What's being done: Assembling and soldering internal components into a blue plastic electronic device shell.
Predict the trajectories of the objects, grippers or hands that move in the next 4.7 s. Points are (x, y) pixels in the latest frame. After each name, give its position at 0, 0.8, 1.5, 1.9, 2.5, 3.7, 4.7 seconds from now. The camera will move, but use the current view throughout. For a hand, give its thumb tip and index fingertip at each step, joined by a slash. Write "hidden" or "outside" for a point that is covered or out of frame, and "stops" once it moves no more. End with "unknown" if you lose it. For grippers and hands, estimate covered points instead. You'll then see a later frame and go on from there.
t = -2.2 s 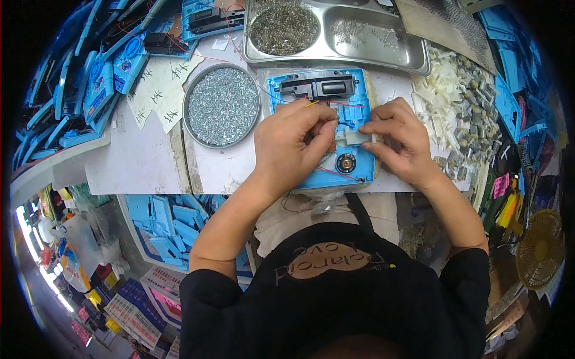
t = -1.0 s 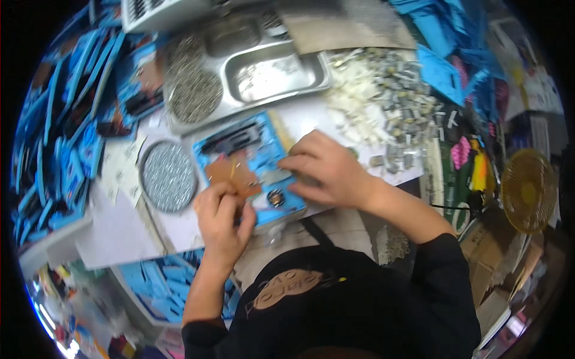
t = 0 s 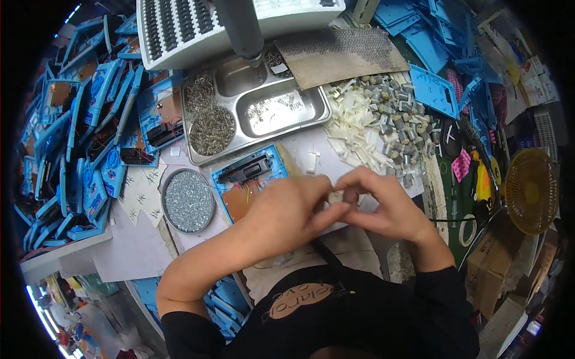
gray and white plastic button piece: (341, 197) (384, 176) (350, 157) (327, 149) (362, 176) (328, 217) (309, 233)
left hand: (342, 214)/(327, 200) (324, 49)/(319, 44) (314, 155)/(318, 150) (311, 171)/(312, 165) (295, 233)/(299, 225) (311, 241)/(307, 224) (297, 243)/(290, 233)
right hand: (341, 217)/(335, 189) (380, 195)/(381, 161) (352, 174)/(348, 140) (328, 164)/(326, 133) (371, 184)/(360, 167) (334, 226)/(321, 199) (315, 240)/(302, 224)

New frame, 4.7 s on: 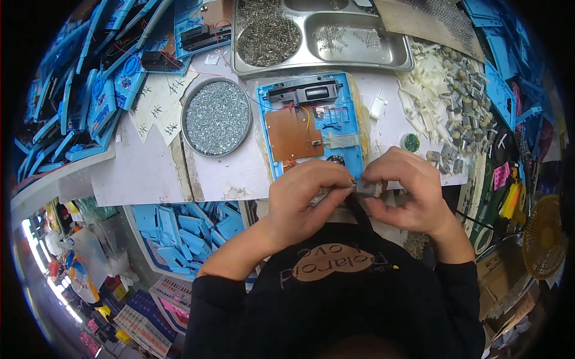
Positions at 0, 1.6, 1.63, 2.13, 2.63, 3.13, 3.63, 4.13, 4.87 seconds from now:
gray and white plastic button piece: (367, 187) (342, 114) (341, 113) (342, 115) (344, 115) (342, 116) hidden hidden hidden
thin yellow wire: (307, 119) (292, 124) (292, 124) (286, 118) (286, 119) (284, 121) (283, 122) (288, 118) (295, 113)
left hand: (345, 193)/(346, 181) (296, 150)/(300, 137) (296, 151)/(300, 137) (292, 141)/(292, 130) (279, 111)/(281, 105) (290, 114)/(291, 109) (280, 115)/(282, 105) (313, 114)/(315, 98) (302, 140)/(312, 120)
right hand: (368, 196)/(366, 174) (351, 122)/(347, 105) (351, 121)/(347, 105) (355, 120)/(351, 106) (358, 116)/(351, 105) (356, 117)/(351, 106) (327, 114)/(320, 100) (330, 111)/(332, 104) (312, 98)/(316, 90)

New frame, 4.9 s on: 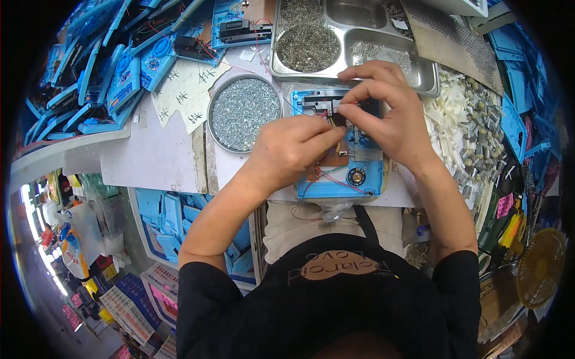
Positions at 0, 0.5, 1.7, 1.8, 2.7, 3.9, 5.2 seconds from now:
black-handled soldering iron: hidden hidden (482, 222) (471, 207) (428, 181) (436, 181) (422, 194)
left hand: (328, 149)/(342, 131) (356, 133)/(360, 125) (358, 131)/(362, 124) (358, 131)/(362, 124) (358, 132)/(363, 125) (356, 141)/(366, 133) (351, 146)/(362, 137)
right hand: (346, 110)/(351, 103) (480, 142)/(484, 127) (488, 225)/(491, 217) (466, 206)/(474, 199) (407, 176)/(423, 164) (420, 179)/(436, 167) (402, 190)/(420, 185)

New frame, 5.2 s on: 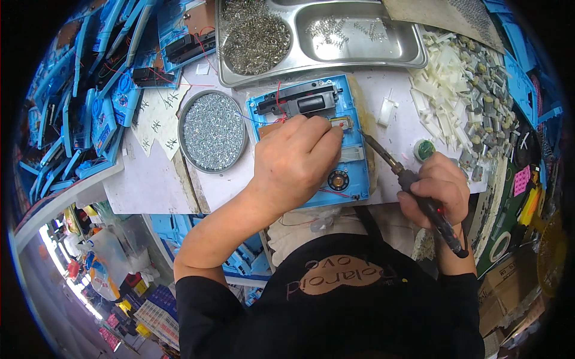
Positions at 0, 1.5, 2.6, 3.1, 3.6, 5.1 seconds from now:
blue plastic device shell with circuit board: (312, 143) (311, 143) (301, 150) stops
black-handled soldering iron: (418, 193) (436, 179) (349, 119) (328, 124) (330, 124) (332, 130)
thin red wire: (278, 97) (278, 97) (308, 125) (303, 126) stops
left hand: (330, 144)/(338, 133) (261, 126)/(252, 103) (302, 127)/(298, 123) (304, 132)/(297, 129) (299, 131)/(294, 126) (298, 133)/(292, 127)
right hand: (395, 188)/(413, 184) (417, 181)/(439, 170) (322, 136)/(326, 88) (310, 128)/(301, 91) (311, 130)/(301, 95) (318, 130)/(304, 95)

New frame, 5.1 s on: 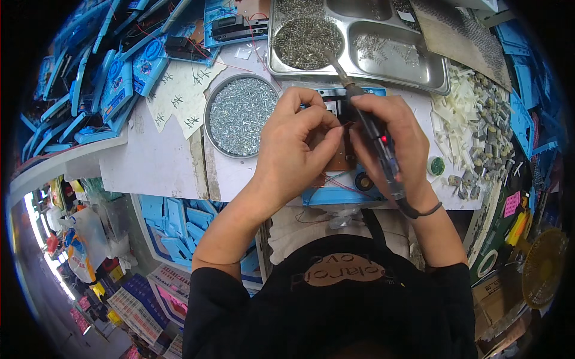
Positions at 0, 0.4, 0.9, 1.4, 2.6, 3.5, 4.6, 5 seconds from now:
black-handled soldering iron: (375, 133) (401, 132) (417, 179) (406, 176) (413, 174) (411, 168) (435, 176) (438, 176)
right hand: (358, 131)/(361, 97) (379, 125)/(387, 94) (401, 183)/(415, 168) (393, 179)/(399, 165) (398, 178)/(405, 161) (399, 168)/(402, 152) (420, 179)/(434, 161) (426, 180)/(438, 162)

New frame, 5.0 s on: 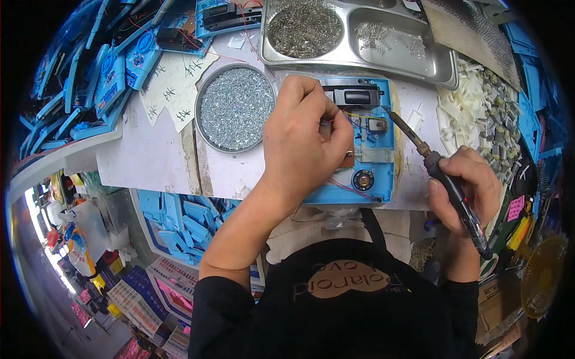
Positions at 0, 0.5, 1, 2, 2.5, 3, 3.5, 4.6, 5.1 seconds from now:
black-handled soldering iron: (444, 178) (475, 167) (404, 128) (434, 210) (440, 214) (455, 210) (442, 210) (438, 208) (453, 215)
left hand: (336, 116)/(331, 115) (369, 160)/(375, 148) (362, 148)/(358, 140) (353, 169)/(360, 165) (354, 170)/(361, 165) (354, 173)/(367, 165) (351, 178)/(359, 171) stops
right hand: (430, 181)/(444, 162) (453, 181)/(472, 150) (380, 147)/(389, 105) (421, 210)/(419, 201) (430, 216)/(429, 204) (448, 221)/(448, 204) (433, 219)/(433, 203) (425, 205)/(423, 194) (444, 211)/(440, 198)

